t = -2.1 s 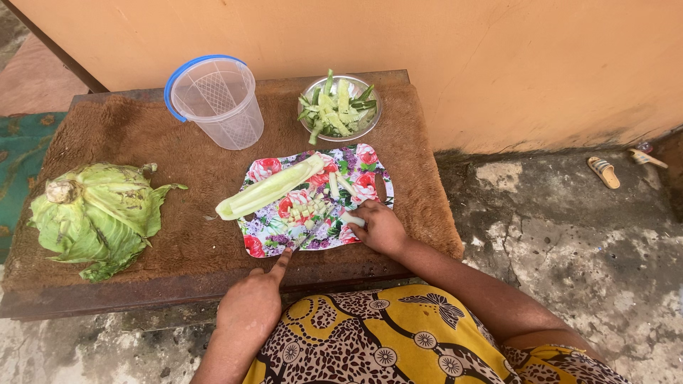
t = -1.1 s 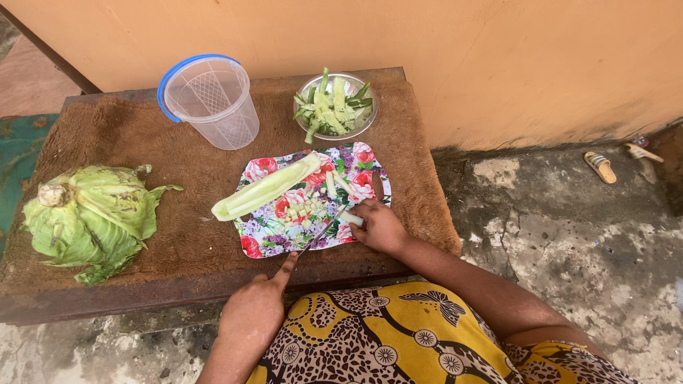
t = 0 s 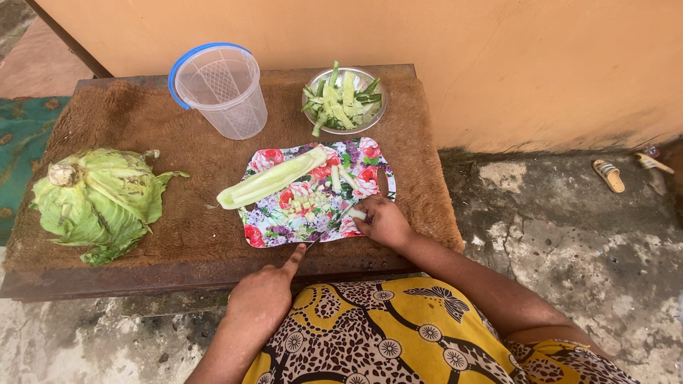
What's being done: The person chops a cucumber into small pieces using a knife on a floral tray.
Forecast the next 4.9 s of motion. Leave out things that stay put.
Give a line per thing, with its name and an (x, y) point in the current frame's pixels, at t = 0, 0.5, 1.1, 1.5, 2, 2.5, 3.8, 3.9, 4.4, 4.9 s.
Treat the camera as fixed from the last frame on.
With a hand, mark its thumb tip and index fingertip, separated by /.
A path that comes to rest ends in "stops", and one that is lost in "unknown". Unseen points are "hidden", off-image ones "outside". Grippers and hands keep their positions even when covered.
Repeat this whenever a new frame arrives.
left hand: (274, 285)/(294, 246) (271, 279)/(289, 241) (274, 285)/(296, 245) (280, 270)/(299, 234) (280, 282)/(301, 244) (275, 281)/(292, 242) (287, 283)/(305, 242) (283, 281)/(303, 239) (286, 279)/(306, 240) (290, 273)/(308, 236)

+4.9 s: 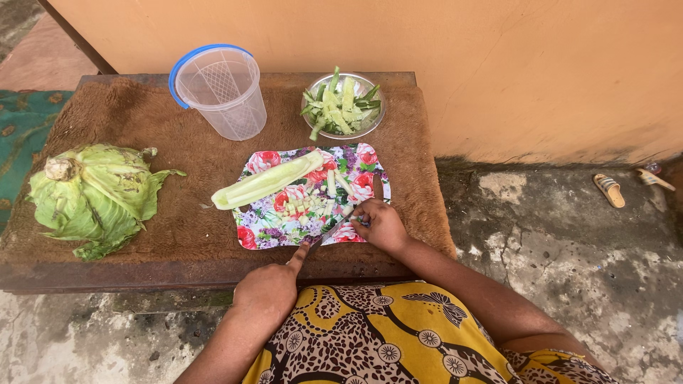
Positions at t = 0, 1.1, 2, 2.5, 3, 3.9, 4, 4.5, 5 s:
blue-handled knife: (317, 239) (314, 249) (259, 262) (242, 265) (245, 263) (298, 244) (299, 241) (306, 242) (310, 249)
pale cucumber strip: (344, 182) (344, 182) (344, 182) (344, 182) (347, 184) (353, 208) (353, 208) (354, 211) (355, 214)
left hand: (281, 276)/(301, 239) (277, 284)/(298, 245) (240, 306)/(236, 266) (222, 314)/(218, 274) (221, 316)/(223, 278) (261, 284)/(272, 253) (264, 282)/(273, 254) (263, 287)/(287, 246) (274, 293)/(286, 256)
right hand: (353, 222)/(357, 217) (352, 223)/(359, 223) (357, 225)/(350, 201) (317, 217)/(307, 207) (340, 191)/(339, 181) (353, 214)/(355, 208) (354, 215)/(355, 210) (359, 219)/(355, 206) (360, 223)/(361, 219)

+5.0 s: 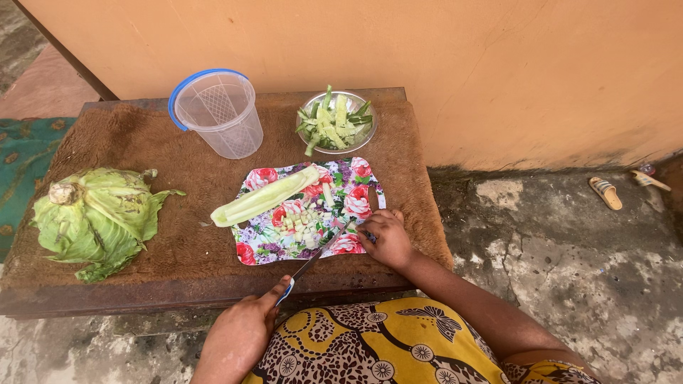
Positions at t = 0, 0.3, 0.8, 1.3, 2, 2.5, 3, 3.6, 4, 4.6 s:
left hand: (275, 308)/(286, 271) (270, 308)/(287, 276) (250, 320)/(279, 271) (274, 303)/(290, 269) (273, 309)/(292, 268) (273, 316)/(293, 274) (270, 311)/(287, 263) (276, 311)/(299, 270) (270, 317)/(290, 270) (276, 306)/(297, 263)

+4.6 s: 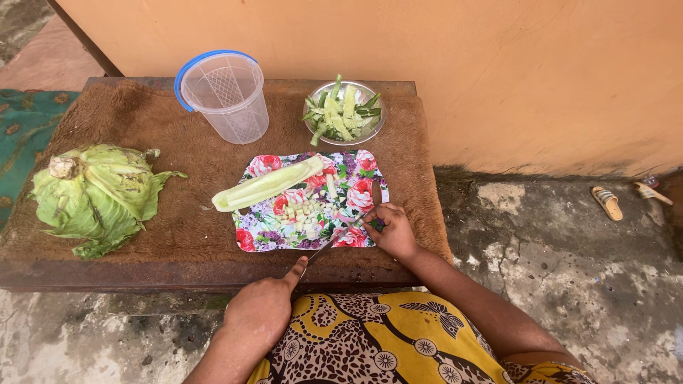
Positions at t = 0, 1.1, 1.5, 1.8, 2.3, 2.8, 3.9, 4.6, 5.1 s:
blue-handled knife: (317, 254) (318, 259) (322, 253) (302, 257) (256, 264) (240, 268) (270, 275) (295, 246) (299, 248)
pale cucumber strip: (331, 186) (331, 186) (331, 186) (331, 186) (331, 186) (331, 186) (344, 205) (349, 213) (347, 217)
left hand: (273, 295)/(296, 254) (273, 304)/(298, 262) (279, 297)/(300, 257) (260, 304)/(278, 260) (224, 323)/(226, 279) (194, 328)/(202, 286) (225, 324)/(226, 283) (263, 288)/(271, 256) (264, 285)/(275, 259)
right hand: (364, 226)/(369, 222) (361, 229)/(367, 226) (362, 228)/(368, 225) (361, 228)/(365, 226) (325, 219)/(317, 213) (309, 227)/(282, 223) (350, 215)/(346, 206) (351, 220)/(362, 216) (352, 222)/(360, 217)

